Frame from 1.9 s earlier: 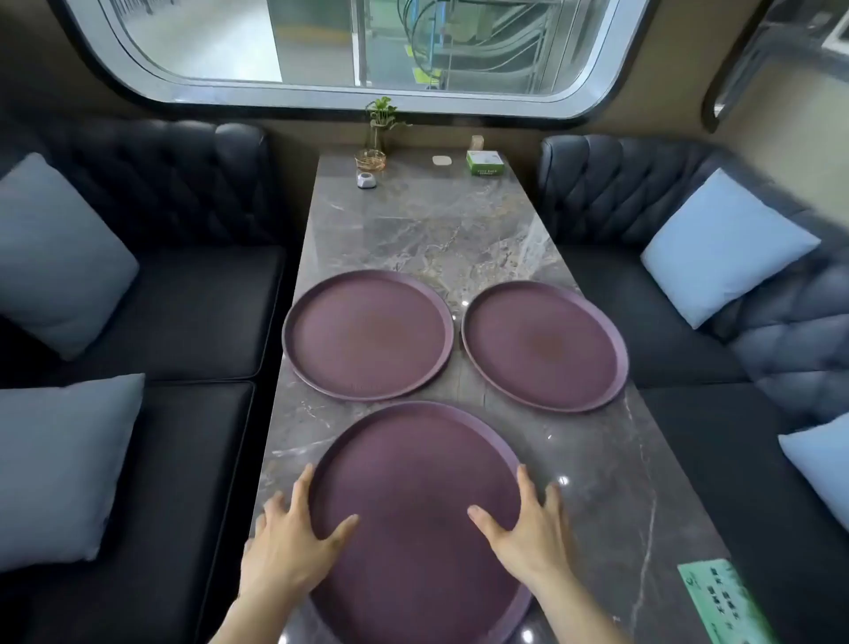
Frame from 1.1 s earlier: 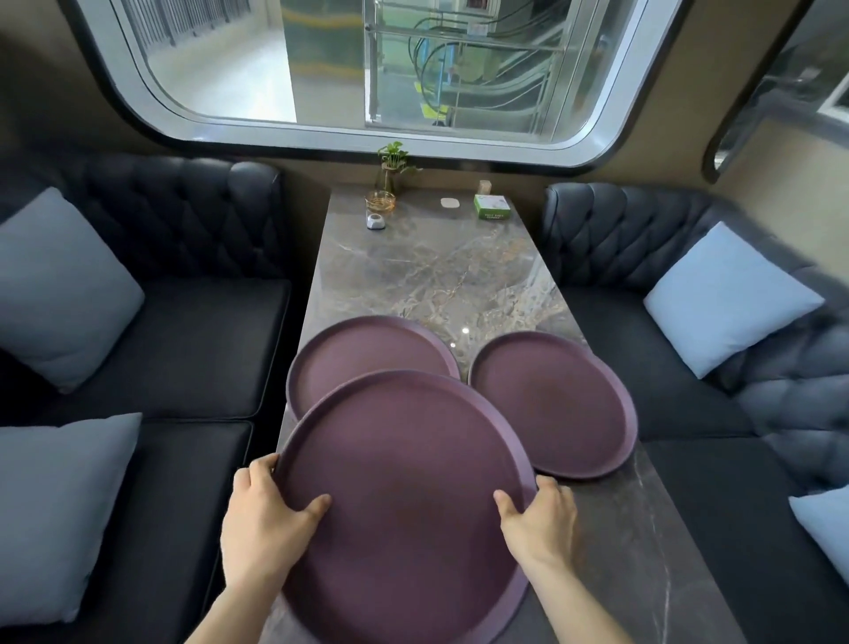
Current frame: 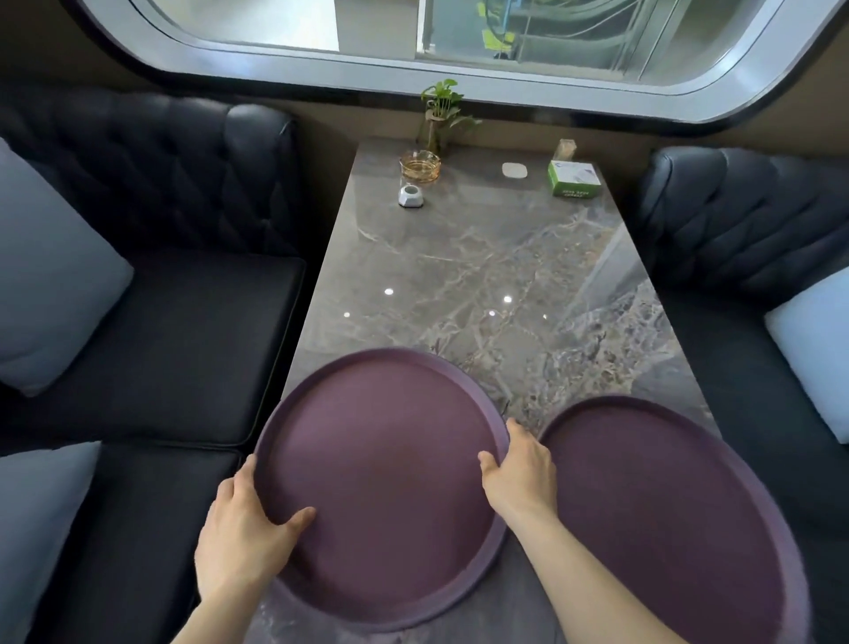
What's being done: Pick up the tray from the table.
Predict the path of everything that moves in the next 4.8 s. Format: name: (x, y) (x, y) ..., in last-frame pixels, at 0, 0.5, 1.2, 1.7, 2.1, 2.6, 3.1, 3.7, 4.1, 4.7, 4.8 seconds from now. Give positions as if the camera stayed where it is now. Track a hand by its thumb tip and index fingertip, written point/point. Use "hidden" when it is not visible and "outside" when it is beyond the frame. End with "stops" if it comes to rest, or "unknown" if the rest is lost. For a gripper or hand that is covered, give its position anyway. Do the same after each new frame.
round purple tray: (381, 485) (381, 500) outside (683, 577) (666, 538) (670, 542) (674, 548) (593, 533) (603, 536) (718, 563) (770, 636)
left hand: (313, 508)/(251, 455) (300, 493)/(243, 477) (442, 598)/(330, 501) (564, 524)/(507, 466) (566, 503)/(525, 457) (552, 496)/(534, 460) (552, 509)/(540, 472) (517, 505)/(452, 478) (524, 511)/(459, 490) (510, 472)/(423, 382) (491, 506)/(386, 387)
right hand: (483, 452)/(512, 421) (481, 457)/(518, 436) (729, 593)/(806, 571) (825, 555)/outside (782, 526)/(806, 521) (794, 545)/(806, 529) (806, 560)/(816, 531) (708, 520)/(720, 528) (721, 515)/(727, 511) outside outside

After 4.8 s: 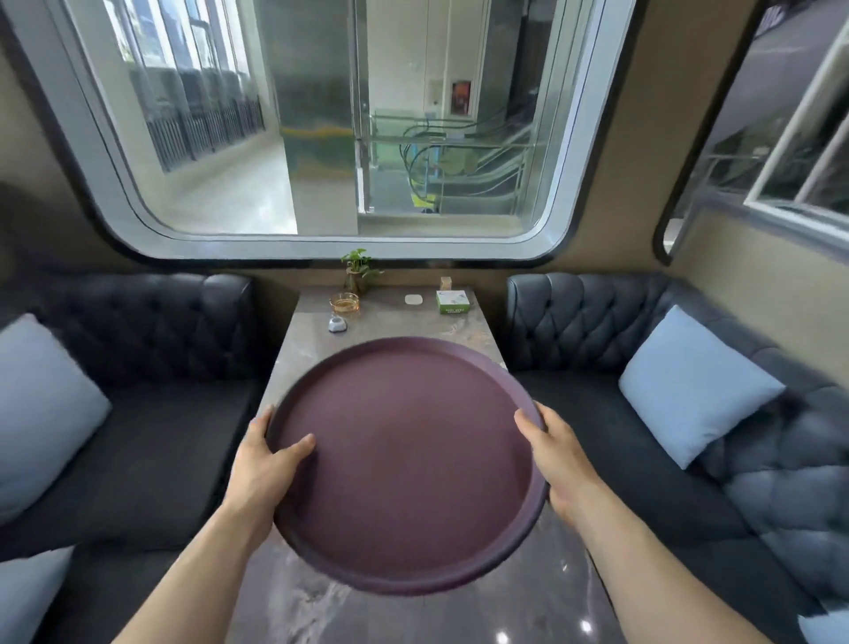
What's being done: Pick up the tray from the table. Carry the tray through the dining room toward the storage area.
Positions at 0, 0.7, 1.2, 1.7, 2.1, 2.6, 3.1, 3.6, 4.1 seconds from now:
round purple tray: (406, 461) (362, 552) outside hidden hidden hidden hidden hidden hidden
left hand: (313, 436)/(277, 402) (201, 493)/(176, 431) outside/(707, 578) unknown
right hand: (517, 411)/(511, 401) (602, 524)/(587, 466) unknown

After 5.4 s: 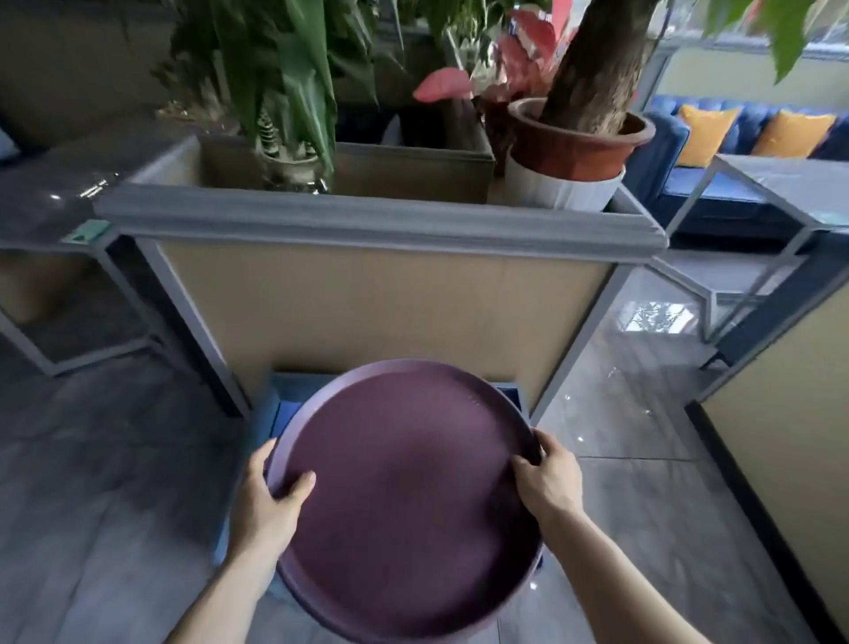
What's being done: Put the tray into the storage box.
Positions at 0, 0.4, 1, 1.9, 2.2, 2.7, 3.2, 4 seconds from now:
left hand: (311, 474)/(277, 442) (324, 491)/(289, 462) (333, 494)/(297, 473) (334, 495)/(296, 479) (337, 495)/(300, 461) (393, 532)/(357, 457) (388, 525)/(359, 451) (352, 520)/(322, 453)
right hand: (517, 466)/(523, 436) (487, 479)/(506, 458) (476, 480)/(497, 459) (476, 479)/(501, 452) (473, 484)/(501, 451) (421, 530)/(456, 455) (418, 530)/(454, 453) (441, 532)/(485, 481)

